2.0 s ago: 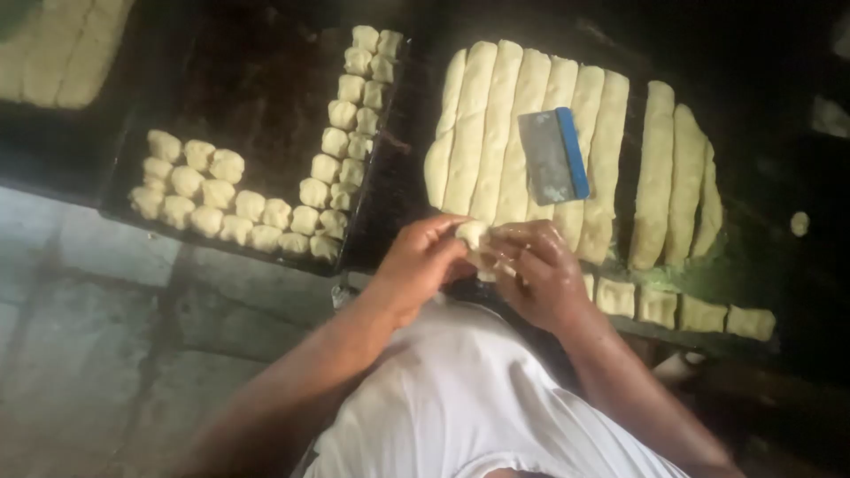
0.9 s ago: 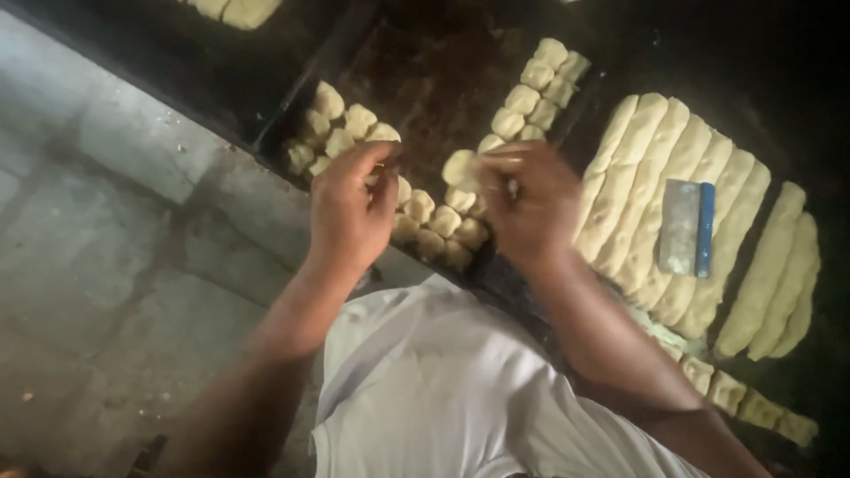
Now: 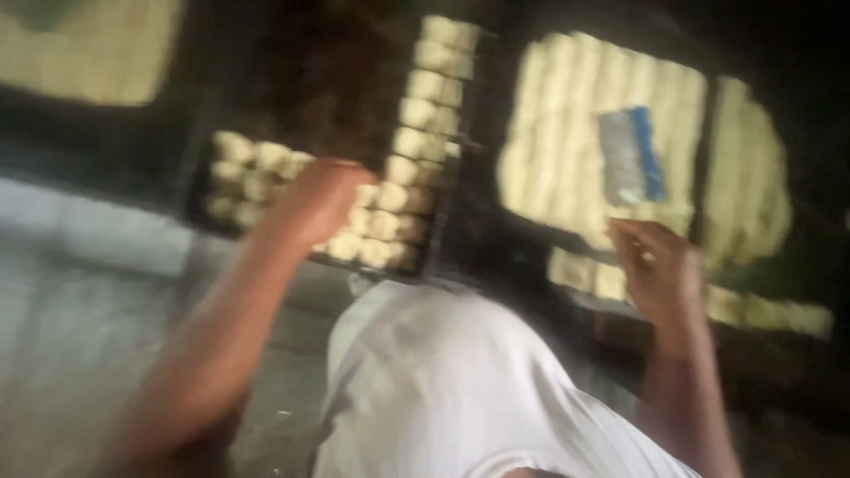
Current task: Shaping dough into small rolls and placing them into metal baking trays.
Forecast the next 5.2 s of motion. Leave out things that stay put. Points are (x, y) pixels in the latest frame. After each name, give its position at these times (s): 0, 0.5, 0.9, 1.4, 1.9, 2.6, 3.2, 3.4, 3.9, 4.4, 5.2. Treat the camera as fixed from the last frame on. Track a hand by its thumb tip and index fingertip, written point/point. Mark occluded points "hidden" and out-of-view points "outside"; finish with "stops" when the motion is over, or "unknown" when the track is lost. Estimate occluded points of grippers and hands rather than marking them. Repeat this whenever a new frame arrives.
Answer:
small dough piece: (571, 271) (525, 283) (524, 254) (537, 259) (494, 236) (411, 217) (497, 212) (504, 212) (512, 224) (511, 243) (484, 218)
long dough strip: (519, 119) (519, 119) (519, 119) (519, 119) (519, 119) (519, 119) (537, 140) (501, 130) stops
left hand: (344, 195)/(368, 182) (526, 279)/(529, 237) (516, 248)/(524, 235) (548, 276)/(540, 254) (504, 247)/(510, 239) (405, 230)/(401, 199) (498, 212)/(496, 194) (511, 211)/(507, 193) (511, 236)/(516, 217) (507, 255)/(508, 241) (273, 237)/(257, 207)
right hand: (615, 230)/(609, 220) (557, 282)/(557, 270) (529, 287)/(538, 264) (562, 260)/(561, 246) (525, 276)/(525, 265) (515, 245)/(513, 235) (541, 268)/(532, 261) (524, 262)/(514, 246) (536, 267)/(533, 234) (518, 247)/(508, 224) (491, 221)/(493, 204)

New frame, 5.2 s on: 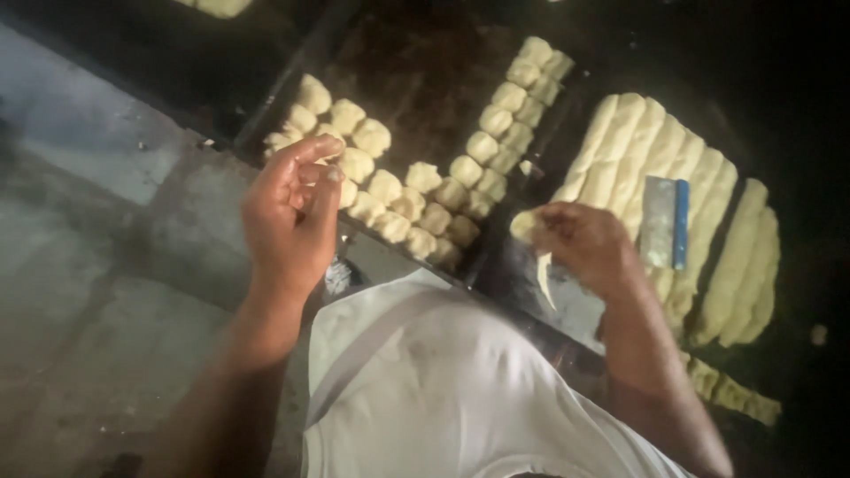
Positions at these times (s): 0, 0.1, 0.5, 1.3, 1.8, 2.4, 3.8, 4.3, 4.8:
small dough piece: (526, 227) (467, 196) hidden hidden (364, 125) stops
small dough piece: (567, 309) (567, 309) (567, 309) (567, 309) (485, 245) (510, 188) (550, 257) (530, 238) (474, 225)
long dough strip: (586, 157) (586, 157) (586, 157) (586, 157) (562, 155) (569, 138) stops
left hand: (339, 175)/(333, 140) (317, 169)/(309, 134) (333, 168)/(333, 140) (404, 142)/(430, 120) (519, 273)/(512, 265) (536, 196)/(533, 177) (573, 272)/(552, 268) (545, 256)/(559, 238) (466, 239)/(459, 184)
right hand: (530, 233)/(533, 218) (484, 200)/(487, 180) (390, 163)/(389, 138) (635, 274)/(638, 265) (540, 274)/(542, 263) (522, 295)/(510, 282) (578, 266)/(575, 248) (550, 285)/(566, 264) (500, 243)/(481, 210)

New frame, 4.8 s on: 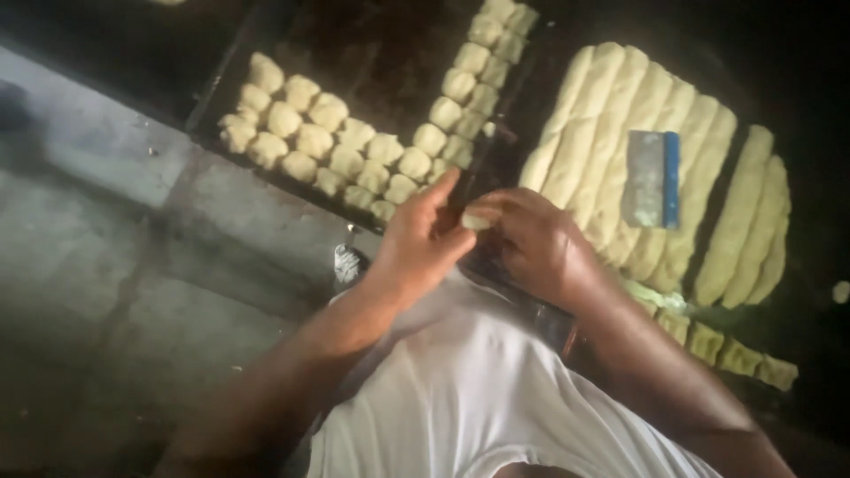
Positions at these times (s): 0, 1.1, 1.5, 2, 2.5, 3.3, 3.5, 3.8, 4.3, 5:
small dough piece: (475, 219) (423, 136) (412, 130) (397, 121) stops
small dough piece: (644, 308) (644, 308) (648, 314) (515, 241) (531, 242) (491, 211) (490, 204) (490, 196) (512, 213) (477, 236)
left hand: (466, 233)/(458, 179) (415, 126)/(429, 122) (473, 152)/(479, 121) (496, 258)/(509, 254) (524, 259)/(518, 251) (491, 219)/(493, 197) (489, 210)/(493, 193) (485, 198)/(488, 181) (500, 223)/(509, 199) (389, 162)/(390, 124)
right hand: (499, 235)/(476, 204) (681, 264)/(680, 253) (643, 326)/(658, 320) (519, 272)/(527, 244) (536, 239)/(537, 214) (539, 212)/(535, 197) (510, 204)/(512, 197) (518, 279)/(504, 270) (534, 253)/(536, 238) (487, 231)/(493, 214)

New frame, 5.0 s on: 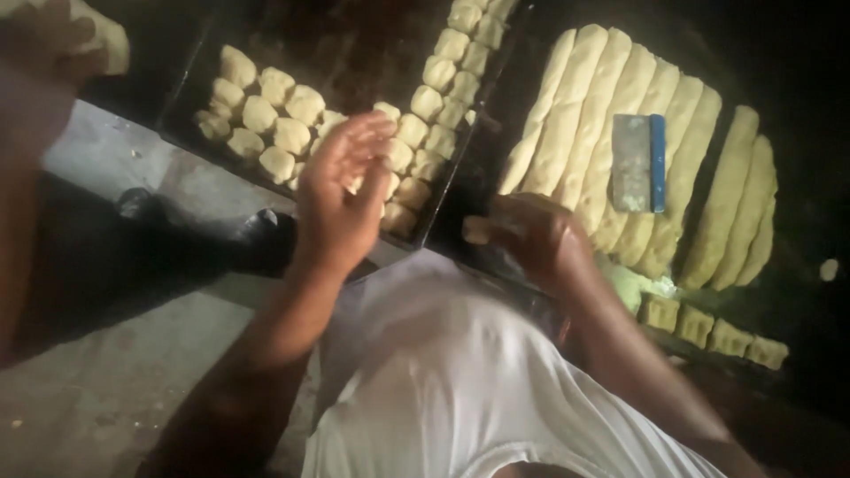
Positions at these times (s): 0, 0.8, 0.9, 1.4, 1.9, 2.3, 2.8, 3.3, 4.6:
small dough piece: (478, 230) (427, 106) (433, 106) (404, 89) stops
small dough piece: (660, 313) (660, 313) (660, 313) (660, 313) (595, 292) (456, 182) (501, 210) (513, 226) (502, 209)
long dough strip: (537, 112) (537, 112) (537, 112) (537, 112) (537, 112) (549, 93) (556, 88) stops
left hand: (387, 159)/(387, 118) (400, 113)/(412, 94) (428, 105)/(434, 82) (431, 103)/(446, 59) (565, 281)/(569, 250) (450, 181)/(456, 174) (491, 220)/(502, 202) (498, 211)/(506, 199) (492, 217)/(491, 212)
right hand: (487, 224)/(493, 205) (511, 131)/(512, 107) (547, 154)/(545, 130) (745, 307)/(738, 296) (604, 306)/(615, 278) (507, 192)/(503, 181) (517, 209)/(525, 193) (508, 260)/(526, 226) (520, 198)/(516, 178)

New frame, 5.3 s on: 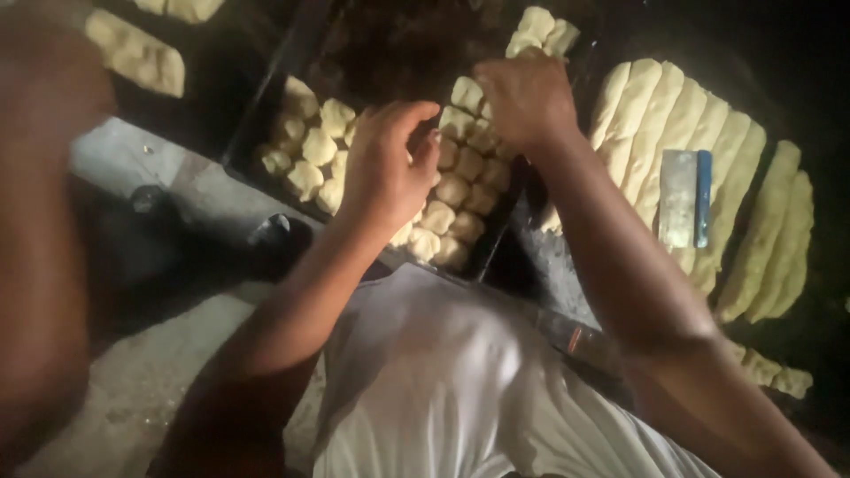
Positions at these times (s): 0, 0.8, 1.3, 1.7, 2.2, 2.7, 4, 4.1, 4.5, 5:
small dough piece: (746, 343) (746, 343) (663, 342) (612, 290) (638, 287) (587, 256) hidden hidden hidden hidden
small dough piece: (758, 366) (758, 366) (758, 366) (758, 366) (758, 366) (758, 366) (758, 366) (758, 366) (758, 366) (772, 377)
left hand: (437, 133)/(432, 103) (469, 72)/(485, 42) (653, 344)/(680, 282) (611, 278)/(626, 284) (626, 301)/(609, 289) (591, 266)/(596, 244) (478, 72)/(483, 72) (482, 62)/(486, 66) (459, 60)/(475, 59) unknown
right hand: (490, 84)/(489, 71) (826, 340)/(813, 321) (673, 346)/(687, 322) (595, 321)/(631, 291) (646, 294)/(637, 267) (592, 298)/(612, 282) (632, 182)/(620, 171) (647, 235)/(643, 225) (728, 346)/(728, 328) (777, 389)/(799, 377)

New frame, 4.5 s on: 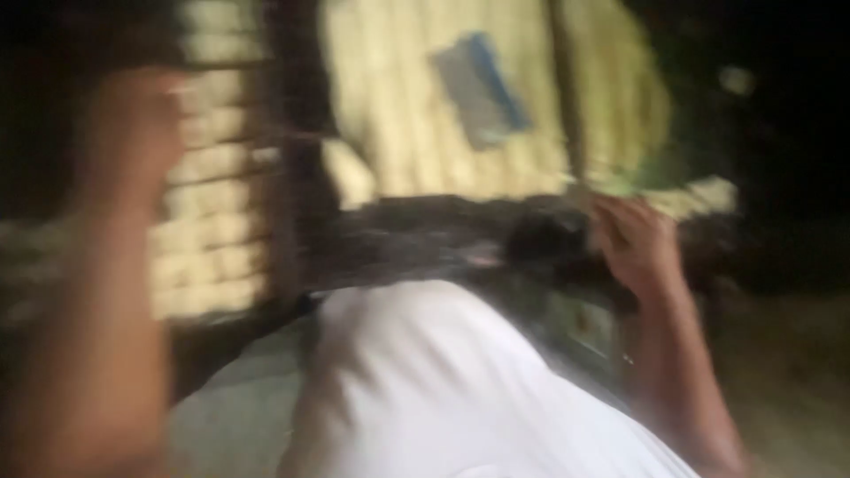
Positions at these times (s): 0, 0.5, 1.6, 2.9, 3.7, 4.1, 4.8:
small dough piece: (675, 202) (680, 213) (379, 261) (328, 255) (334, 243) (323, 243) (245, 114)
right hand: (603, 213)/(596, 196) (688, 222)/(702, 199) (411, 238)/(401, 212) (378, 264)/(357, 265) (364, 273)/(360, 236) (319, 245)/(310, 232) (285, 36)/(276, 31)

